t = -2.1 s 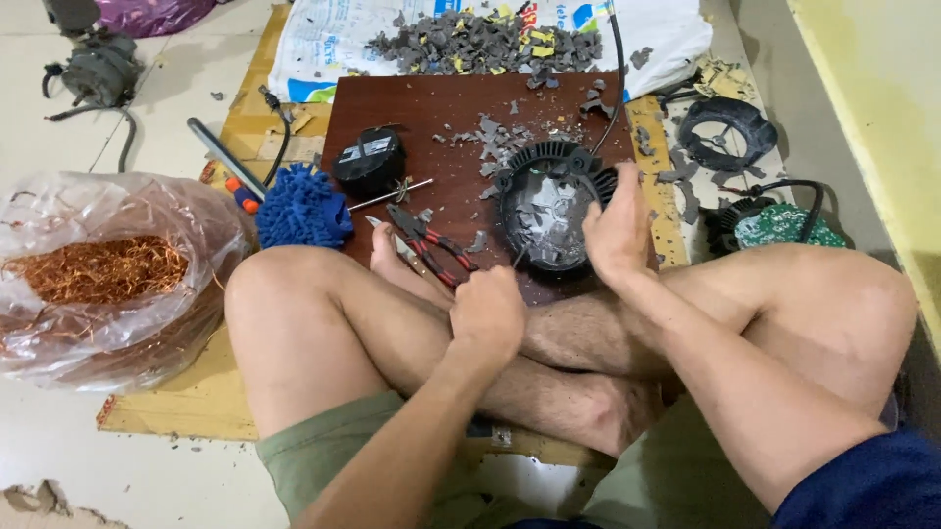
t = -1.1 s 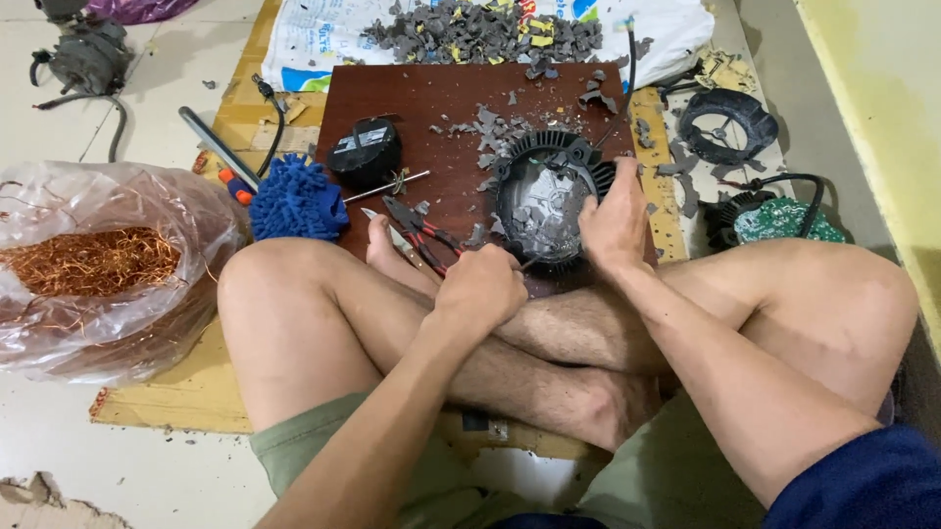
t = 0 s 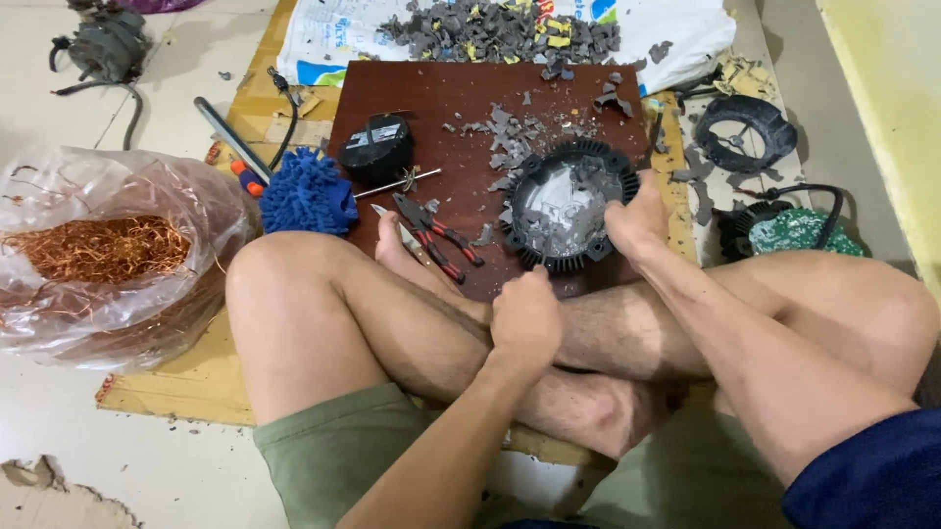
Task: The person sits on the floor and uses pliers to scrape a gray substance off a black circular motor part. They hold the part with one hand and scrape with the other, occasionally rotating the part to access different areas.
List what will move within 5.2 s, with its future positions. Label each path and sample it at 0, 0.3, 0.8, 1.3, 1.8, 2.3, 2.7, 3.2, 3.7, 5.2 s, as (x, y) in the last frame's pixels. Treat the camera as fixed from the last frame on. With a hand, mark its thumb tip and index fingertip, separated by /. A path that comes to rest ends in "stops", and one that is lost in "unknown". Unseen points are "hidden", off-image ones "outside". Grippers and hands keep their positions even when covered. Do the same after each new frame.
black finned circular motor housing with cable: (568, 206) (556, 209) (550, 213) (554, 210) (559, 206) (554, 215) (552, 216) (549, 219) (549, 224) (551, 216)
thin metal scraping tool (screwdriver): (538, 270) (509, 258) (516, 272) (512, 266) (508, 259) (526, 269) (526, 270) (525, 274) (523, 278) hidden
left hand: (542, 296)/(541, 282) (503, 263)/(506, 256) (505, 279)/(515, 271) (537, 296)/(542, 288) (508, 279)/(518, 271) (522, 278)/(530, 272) (519, 278)/(530, 276) (508, 269)/(522, 279) (515, 286)/(527, 279) (534, 273)/(531, 273)
right hand: (611, 203)/(627, 181) (607, 201)/(618, 176) (597, 207)/(604, 176) (601, 211)/(613, 189) (607, 207)/(621, 185) (603, 210)/(613, 187) (600, 212)/(611, 193) (595, 215)/(606, 194) (602, 212)/(609, 194) (596, 215)/(617, 193)

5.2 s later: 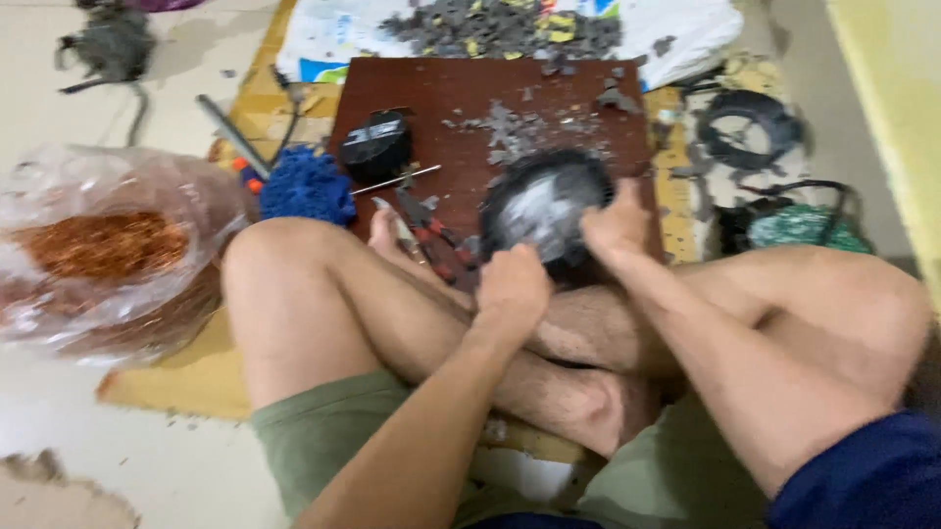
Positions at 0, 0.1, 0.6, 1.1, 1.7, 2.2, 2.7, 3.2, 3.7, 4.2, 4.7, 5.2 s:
thin metal scraping tool (screwdriver): hidden hidden (523, 253) (533, 245) (537, 254) (534, 254) (545, 243) (554, 244) (529, 255) (534, 258) (539, 261) (544, 263)
left hand: (528, 269)/(525, 269) (521, 257)/(517, 260) (516, 262)/(527, 261) (535, 263)/(524, 264) (530, 290)/(529, 267) (530, 264)/(535, 270) (542, 261)/(547, 274) (545, 245)/(559, 259) (523, 281)/(522, 278) (538, 278)/(528, 277) (553, 290)/(562, 288) (554, 275)/(561, 273)
right hand: (591, 211)/(613, 189) (583, 209)/(598, 186) (586, 213)/(598, 186) (578, 215)/(586, 179) (582, 209)/(589, 178) (584, 211)/(591, 182) (582, 213)/(589, 183) (582, 213)/(595, 186) (577, 178)/(628, 182) (576, 181)/(603, 182) (588, 183)/(608, 189) (587, 182)/(612, 192)

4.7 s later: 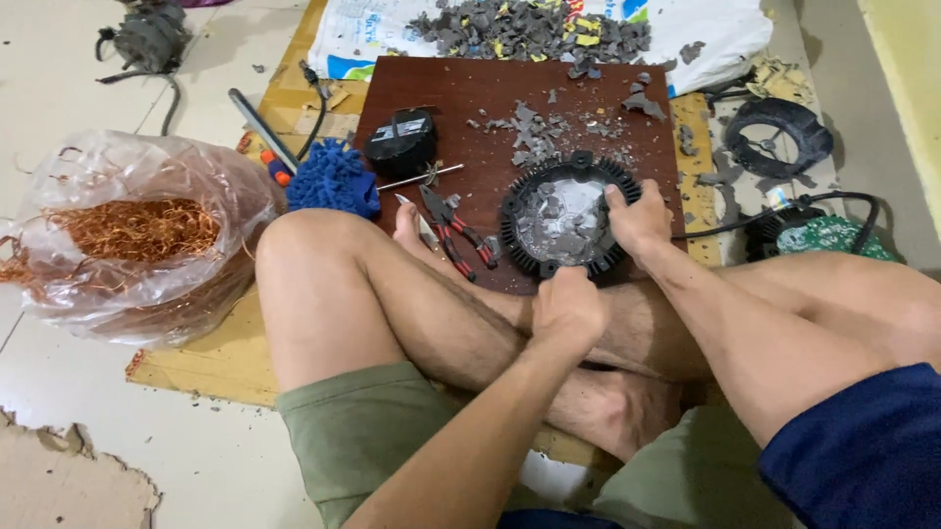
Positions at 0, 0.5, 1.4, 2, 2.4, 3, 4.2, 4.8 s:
thin metal scraping tool (screwdriver): (563, 260) (568, 263) (561, 270) hidden hidden (553, 260) (568, 250) (582, 247)
left hand: (578, 289)/(587, 288) (578, 275)/(584, 273) (552, 283)/(566, 284) (572, 298)/(571, 301) (578, 304)/(577, 297) (549, 268)/(553, 269) (571, 280)/(561, 293) (584, 261)/(592, 259)
right hand: (614, 185)/(633, 192) (614, 183)/(638, 195) (619, 171)/(628, 185) (615, 173)/(634, 191) (615, 165)/(641, 187) (615, 169)/(640, 189) (612, 177)/(632, 206) (618, 184)/(625, 215)

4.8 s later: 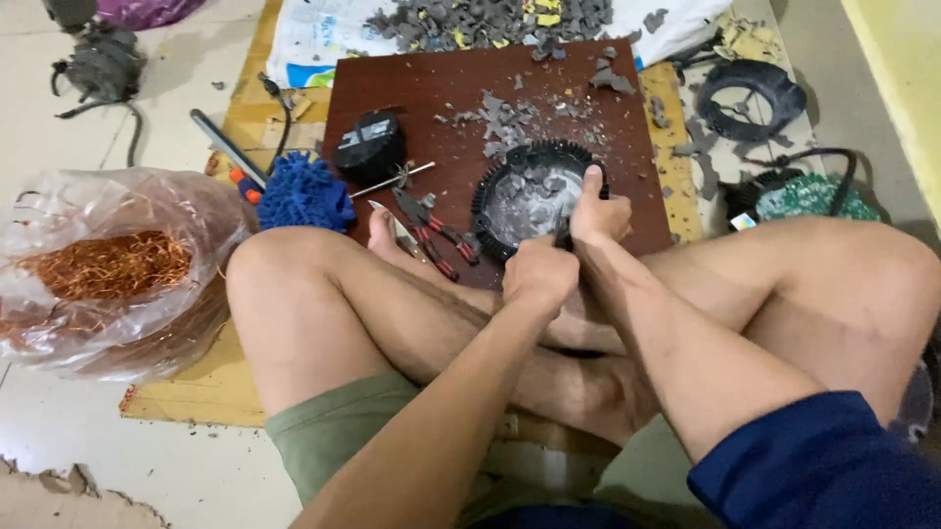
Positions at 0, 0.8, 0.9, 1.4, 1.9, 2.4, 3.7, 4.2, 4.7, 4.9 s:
thin metal scraping tool (screwdriver): (556, 238) (515, 260) (517, 255) (527, 253) (523, 249) (512, 249) hidden (502, 250) hidden hidden
left hand: (558, 252)/(568, 250) (507, 273)/(520, 261) (515, 272)/(532, 262) (525, 266)/(533, 261) (510, 260)/(522, 261) (495, 266)/(505, 259) (521, 255)/(525, 255) (484, 264)/(500, 264) (511, 254)/(511, 260) (512, 293)/(518, 295)
right hand: (592, 170)/(602, 201) (566, 224)/(575, 213) (576, 223)/(576, 221) (574, 157)/(586, 157) (598, 199)/(618, 187) (585, 182)/(595, 162) (595, 176)/(605, 158) (564, 194)/(572, 174) (568, 193)/(576, 171) (580, 185)/(590, 164)

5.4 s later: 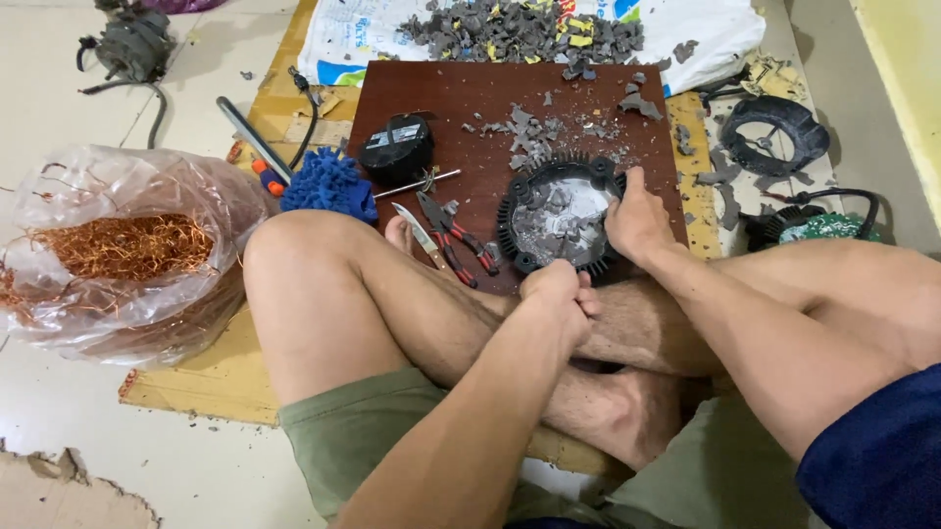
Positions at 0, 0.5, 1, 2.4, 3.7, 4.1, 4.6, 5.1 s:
left hand: (561, 272)/(585, 276) (521, 263)/(538, 259) (520, 271)/(532, 269) (537, 288)/(542, 293) (527, 289)/(530, 289) (528, 289)/(536, 284) (532, 280)/(539, 275) (528, 290)/(538, 276)

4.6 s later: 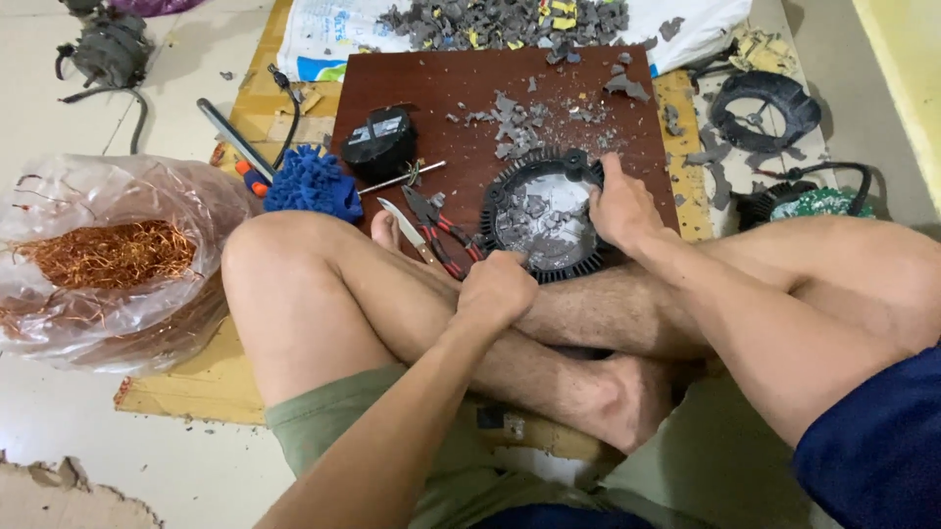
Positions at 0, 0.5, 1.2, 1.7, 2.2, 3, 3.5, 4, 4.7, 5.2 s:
left hand: (518, 270)/(526, 265) (515, 281)/(525, 266) (519, 291)/(519, 262) (523, 273)/(523, 279) (523, 288)/(529, 282) (542, 263)/(539, 267) (544, 279)/(543, 273) (504, 270)/(518, 265) (531, 273)/(527, 276) (525, 256)/(526, 257)
right hand: (587, 197)/(594, 175) (588, 198)/(596, 175) (586, 193)/(591, 169) (593, 190)/(600, 172) (588, 193)/(597, 171) (589, 197)/(599, 179) (603, 193)/(613, 177) (599, 188)/(612, 175) (591, 187)/(600, 168) (589, 176)/(602, 155)

